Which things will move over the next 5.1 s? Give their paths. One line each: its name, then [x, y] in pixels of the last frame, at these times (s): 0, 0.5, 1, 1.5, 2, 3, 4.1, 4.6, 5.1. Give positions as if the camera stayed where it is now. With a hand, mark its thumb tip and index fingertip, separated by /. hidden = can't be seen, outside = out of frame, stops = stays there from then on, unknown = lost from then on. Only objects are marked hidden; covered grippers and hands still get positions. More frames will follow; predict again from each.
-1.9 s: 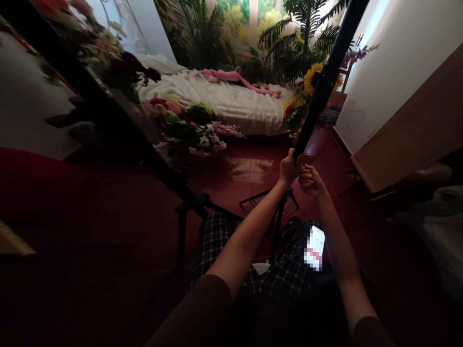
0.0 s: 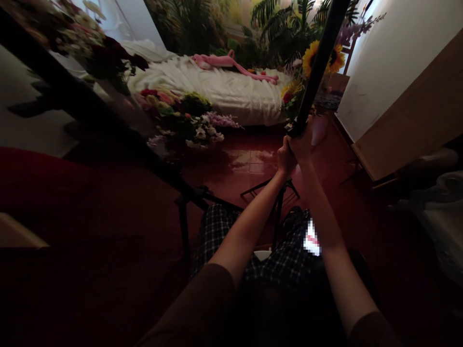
black telescopic light stand: [300, 123] [299, 125] [301, 123] [301, 125] [300, 125] [301, 125] [300, 128] [302, 125] [292, 147]
left hand: [295, 144]/[293, 139] [295, 147]/[293, 139] [299, 145]/[294, 141] [299, 145]/[294, 139] [298, 145]/[293, 140] [299, 146]/[295, 139] [296, 156]/[292, 146] [157, 161]/[157, 165] unknown
right hand: [284, 125]/[290, 114] [280, 131]/[285, 117] [305, 169]/[306, 156] [306, 155]/[305, 155] [305, 156]/[303, 156] [300, 163]/[302, 157] [304, 154]/[304, 166] [307, 154]/[305, 166] [251, 165]/[243, 179]

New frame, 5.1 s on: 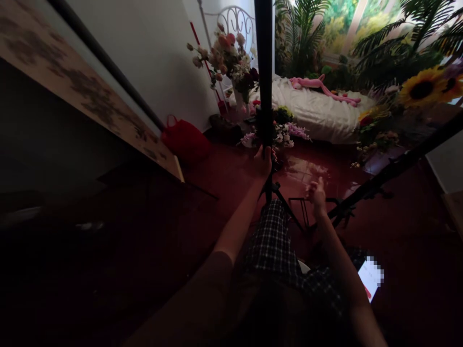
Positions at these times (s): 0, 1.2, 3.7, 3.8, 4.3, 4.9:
right hand: [330, 179]/[317, 189] [274, 162]/[271, 164] [253, 135]/[261, 128] [256, 142]/[263, 134] [278, 157]/[280, 157] [278, 166]/[282, 169]

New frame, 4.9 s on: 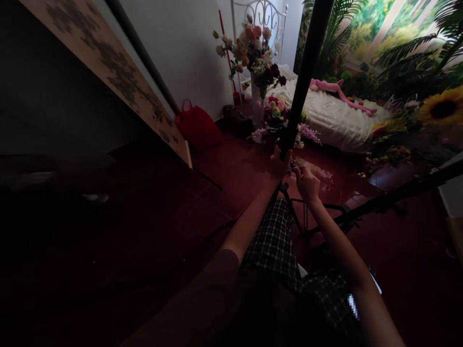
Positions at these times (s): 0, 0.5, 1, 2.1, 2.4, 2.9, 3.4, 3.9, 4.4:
black telescopic light stand: [398, 193] [398, 193] [398, 193] [433, 180] [434, 179] [432, 179] [430, 182] stops
left hand: [288, 148]/[287, 149] [291, 150]/[287, 147] [283, 177]/[278, 166] [397, 200]/[391, 195] [396, 200]/[391, 196] [389, 200]/[387, 190] [394, 199]/[391, 193] stops
right hand: [295, 168]/[297, 171] [294, 162]/[293, 171] [361, 196]/[347, 205] [401, 208]/[393, 210] [401, 218]/[398, 209] [393, 175]/[385, 184] [453, 132]/[439, 153] [437, 149]/[426, 161] [393, 208]/[401, 200]

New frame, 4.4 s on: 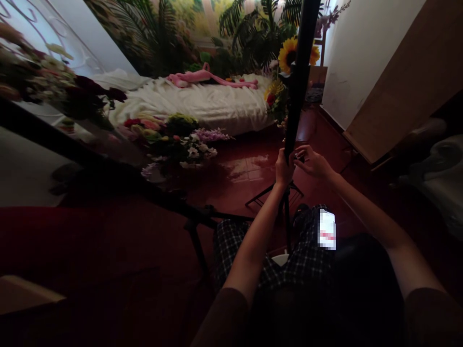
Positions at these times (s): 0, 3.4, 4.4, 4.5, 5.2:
black telescopic light stand: [292, 128] [283, 150] stops
black telescopic light stand: [105, 166] [113, 163] [104, 160] [94, 157] [81, 147]
left hand: [292, 153]/[290, 151] [154, 186]/[164, 185] [133, 177]/[150, 176] [116, 166]/[135, 165] [55, 131]/[98, 137]
right hand: [292, 162]/[295, 150] [197, 186]/[189, 203] [181, 197]/[187, 193] [180, 197]/[186, 193] [186, 187]/[184, 200]

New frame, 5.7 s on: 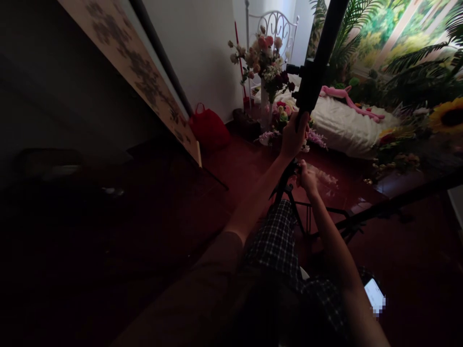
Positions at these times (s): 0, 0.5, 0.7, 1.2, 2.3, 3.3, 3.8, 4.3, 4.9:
black telescopic light stand: [405, 199] [405, 199] [405, 199] [440, 184] [439, 179] [436, 183] [433, 180] [437, 181] [431, 183]
black telescopic light stand: [302, 118] [302, 119] [299, 123] [295, 134] stops
left hand: [306, 113]/[310, 118] [302, 139]/[297, 131] [302, 174]/[291, 157] [394, 210]/[390, 193] [400, 203]/[397, 199] [398, 205]/[396, 198] [395, 205]/[395, 197] [392, 206]/[394, 197] [397, 204]/[394, 198]
right hand: [303, 159]/[296, 177] [326, 187]/[324, 196] [368, 200]/[367, 207] [426, 220]/[417, 228] [405, 209]/[405, 220] [448, 149]/outside unknown

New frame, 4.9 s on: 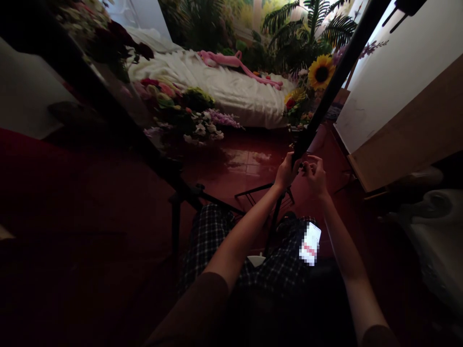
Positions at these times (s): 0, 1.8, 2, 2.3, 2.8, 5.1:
black telescopic light stand: [309, 133] hidden [309, 139] [307, 137] [287, 148] [287, 148]
black telescopic light stand: [123, 125] [123, 125] [123, 125] [123, 125] [117, 105] [118, 102]

